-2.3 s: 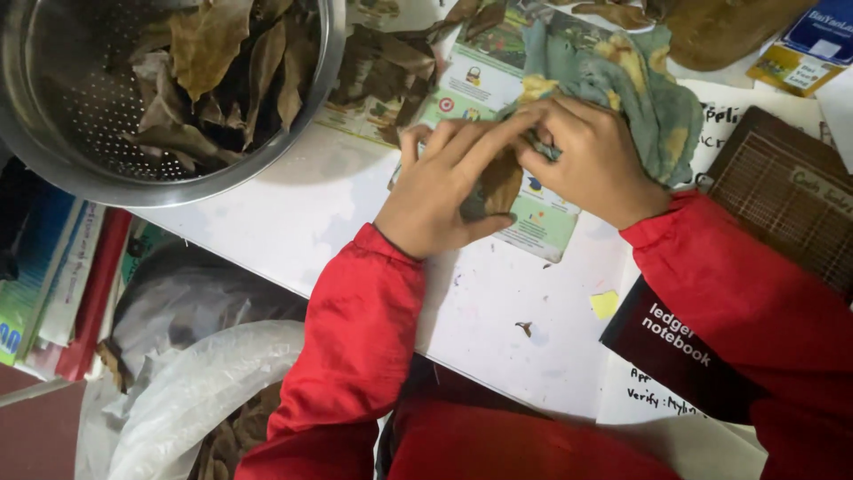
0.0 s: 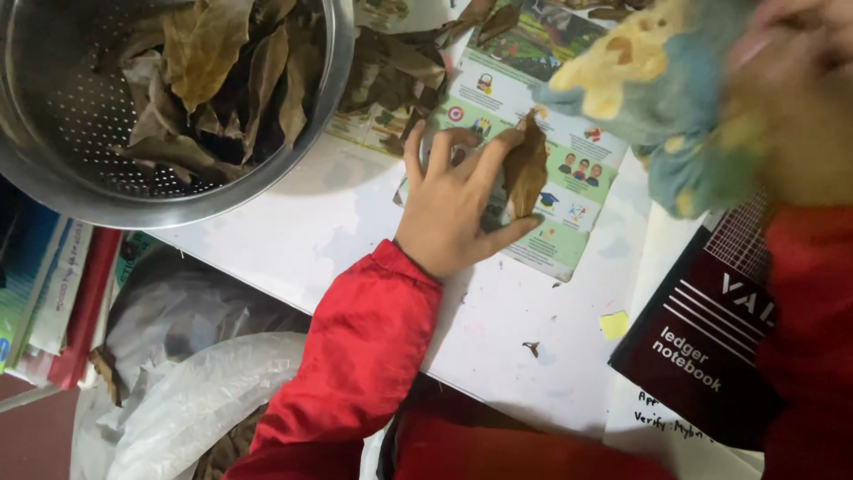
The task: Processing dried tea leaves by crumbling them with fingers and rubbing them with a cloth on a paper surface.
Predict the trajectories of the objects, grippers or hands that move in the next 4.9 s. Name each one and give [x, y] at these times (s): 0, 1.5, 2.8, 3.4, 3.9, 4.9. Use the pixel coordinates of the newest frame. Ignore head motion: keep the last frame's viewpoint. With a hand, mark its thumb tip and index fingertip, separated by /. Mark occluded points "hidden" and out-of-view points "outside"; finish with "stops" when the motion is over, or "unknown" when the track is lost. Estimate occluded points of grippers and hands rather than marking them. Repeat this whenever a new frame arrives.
green and yellow cloth: [660, 93] [667, 116] [639, 112] [622, 108] [625, 98] [628, 99]
orange-brown dried leaf: [525, 167] [487, 140] [495, 170] [483, 178] [493, 181] [488, 184]
left hand: [541, 223]/[510, 138] [470, 162]/[479, 138] [496, 194]/[476, 163] [500, 196]/[469, 169] [487, 199]/[469, 196] [472, 225]/[482, 197]
right hand: [736, 78]/[709, 84] [553, 123]/[555, 124] [514, 145]/[513, 150] [495, 163]/[497, 170] [508, 139]/[513, 155] [490, 150]/[480, 156]

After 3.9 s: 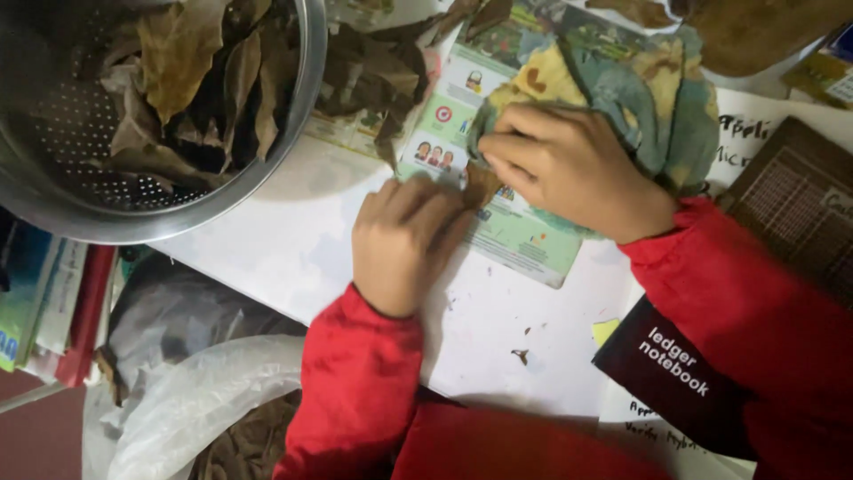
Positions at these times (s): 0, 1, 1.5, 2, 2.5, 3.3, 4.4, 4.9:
green and yellow cloth: [613, 100] [615, 104] [607, 85] [599, 97] [639, 86] [646, 100] [665, 106] [665, 106]
orange-brown dried leaf: [480, 187] [475, 190] [482, 179] [489, 168] [497, 156] hidden [234, 70] [234, 70]
olive-brown dried leaf: hidden hidden hidden hidden hidden hidden [519, 145] [477, 143]
left hand: [472, 206]/[453, 203] [459, 232]/[469, 203] [458, 236]/[467, 210] [455, 223]/[463, 200] [475, 209]/[458, 207] [255, 106]/[257, 124] [493, 128]/[482, 128] [473, 160]/[464, 163]
right hand: [494, 142]/[499, 159] [477, 154]/[466, 160] [475, 157]/[470, 165] [487, 167]/[465, 170] [535, 93]/[533, 104] [531, 99]/[535, 105] [495, 142]/[487, 120] [498, 148]/[490, 131]

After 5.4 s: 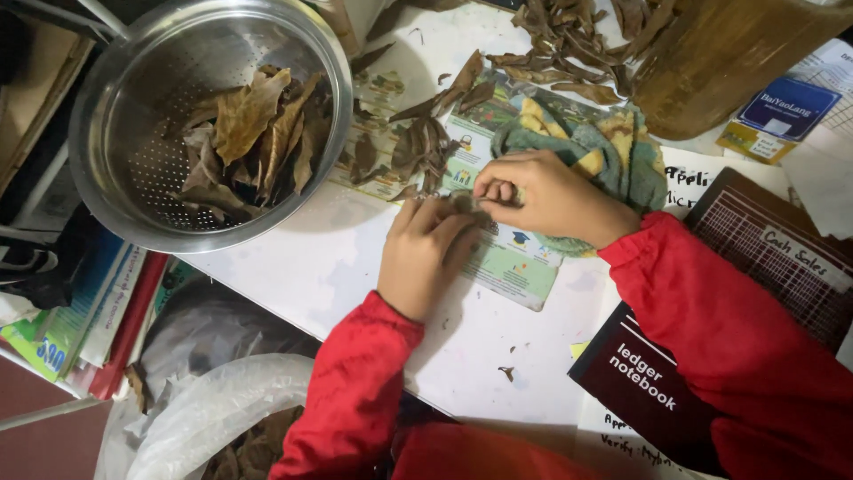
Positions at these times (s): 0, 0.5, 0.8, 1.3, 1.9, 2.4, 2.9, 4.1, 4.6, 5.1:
olive-brown dried leaf: [467, 207] [466, 209] [474, 207] [471, 213] [469, 229] [478, 224] [470, 227] [478, 228] [473, 230] [476, 224]
left hand: [478, 235]/[470, 225] [458, 239]/[468, 235] [465, 245]/[475, 236] [475, 247]/[483, 212] [485, 258]/[483, 199] [491, 261]/[479, 187] [491, 264]/[476, 188] [493, 266]/[473, 185] [490, 275]/[473, 175] [492, 270]/[476, 195]
right hand: [485, 207]/[479, 196] [484, 190]/[488, 192] [485, 180]/[486, 180] [495, 162]/[501, 157] [488, 231]/[479, 225] [482, 213]/[479, 214] [481, 243]/[470, 246] [495, 226]/[474, 220] [495, 216]/[470, 198] [513, 194]/[483, 182]

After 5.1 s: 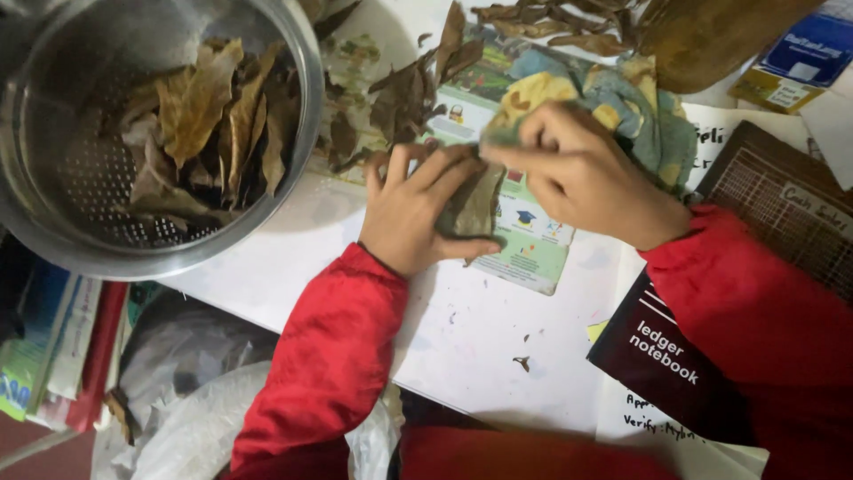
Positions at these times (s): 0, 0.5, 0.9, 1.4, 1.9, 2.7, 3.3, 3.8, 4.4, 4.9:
green and yellow cloth: [600, 117] [581, 118] [579, 130] [580, 131] [577, 134] [571, 142] [600, 117] [619, 123] [588, 119] [588, 119]
olive-brown dried leaf: [476, 204] [470, 212] [472, 223] [472, 223] [471, 223] [460, 219] [477, 194] [476, 189] [488, 181] [481, 194]
left hand: [497, 255]/[472, 172] [484, 269]/[477, 165] [485, 278]/[480, 173] [480, 283]/[483, 160] [485, 283]/[482, 159] [483, 280]/[481, 156] [501, 267]/[472, 196] [477, 207]/[454, 184] [466, 193]/[462, 174] [473, 215]/[467, 178]
right hand: [515, 168]/[481, 156] [478, 192]/[473, 181] [478, 215]/[456, 215] [490, 224]/[479, 219] [500, 227]/[483, 217] [474, 245]/[481, 239] [503, 157]/[504, 153] [525, 124]/[511, 106] [480, 198]/[495, 172] [480, 197]/[495, 168]

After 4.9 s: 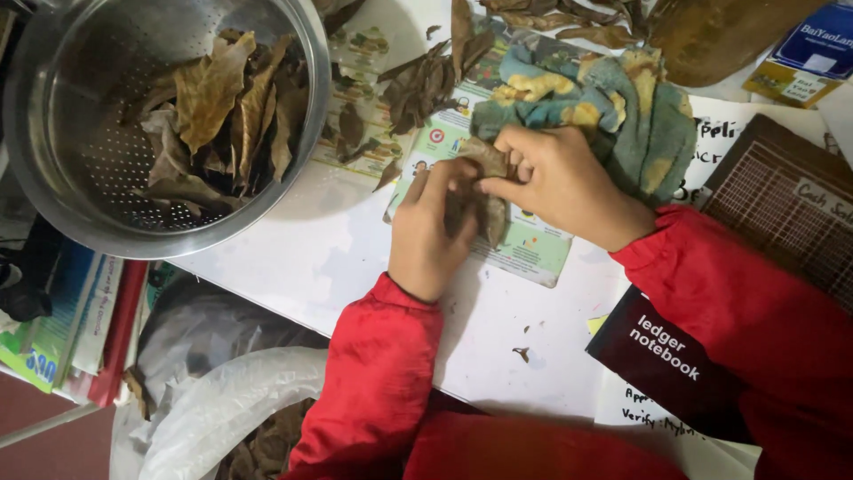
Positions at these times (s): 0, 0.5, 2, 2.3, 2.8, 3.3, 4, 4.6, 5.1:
green and yellow cloth: [593, 113] [593, 113] [592, 118] [603, 121] [590, 138] [587, 143] [590, 139] [590, 130] [613, 119]
olive-brown dried leaf: [485, 187] [481, 187] [480, 201] [481, 204] [475, 190] [486, 197] [488, 198] [487, 207] [493, 199]
left hand: [476, 207]/[470, 170] [468, 205]/[467, 164] [479, 248]/[470, 151] [485, 256]/[470, 153] [484, 263]/[478, 146] [488, 264]/[479, 148] [493, 233]/[474, 140] [493, 245]/[475, 140] [506, 252]/[476, 161]
right hand: [484, 189]/[499, 161] [481, 188]/[497, 156] [481, 204]/[482, 194] [501, 200]/[467, 186] [509, 221]/[476, 224] [520, 243]/[479, 236] [530, 239]/[497, 238] [493, 193]/[472, 189] [518, 150]/[479, 135]

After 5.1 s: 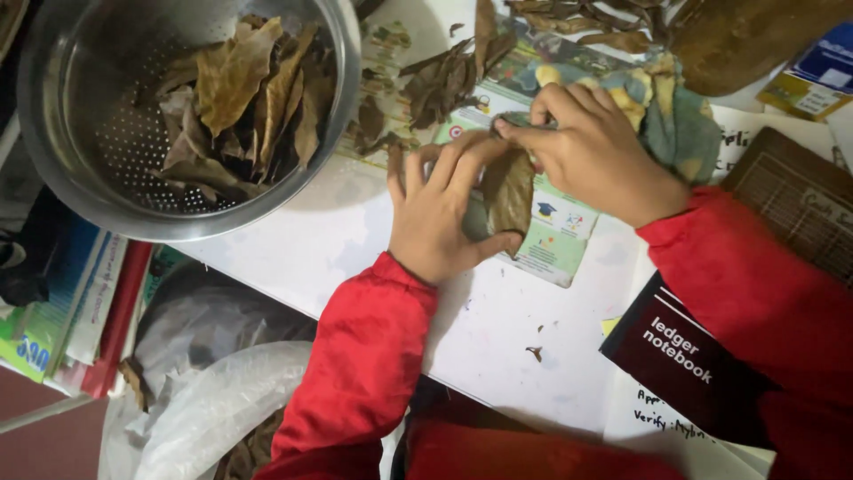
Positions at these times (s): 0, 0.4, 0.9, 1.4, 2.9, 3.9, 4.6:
green and yellow cloth: [633, 117] [630, 116] [636, 107] [649, 105] [658, 118] [648, 113] [648, 113]
olive-brown dried leaf: [508, 193] [506, 205] [506, 175] [317, 100] [221, 63] stops
narrow curled brown leaf: [484, 32] [484, 32] [484, 32] [484, 32] [443, 28] [553, 108] [544, 98]
left hand: [521, 246]/[496, 153] [522, 234]/[511, 200] [514, 208]/[504, 206] [312, 141]/[329, 145] [494, 27]/[457, 5] [549, 90]/[545, 46] [528, 107]/[556, 62]
right hand: [536, 145]/[499, 129] [524, 164]/[494, 163] [536, 147]/[506, 128] [551, 121]/[519, 112] [545, 109]/[550, 72] [557, 109]/[560, 113] [559, 97]/[566, 85]

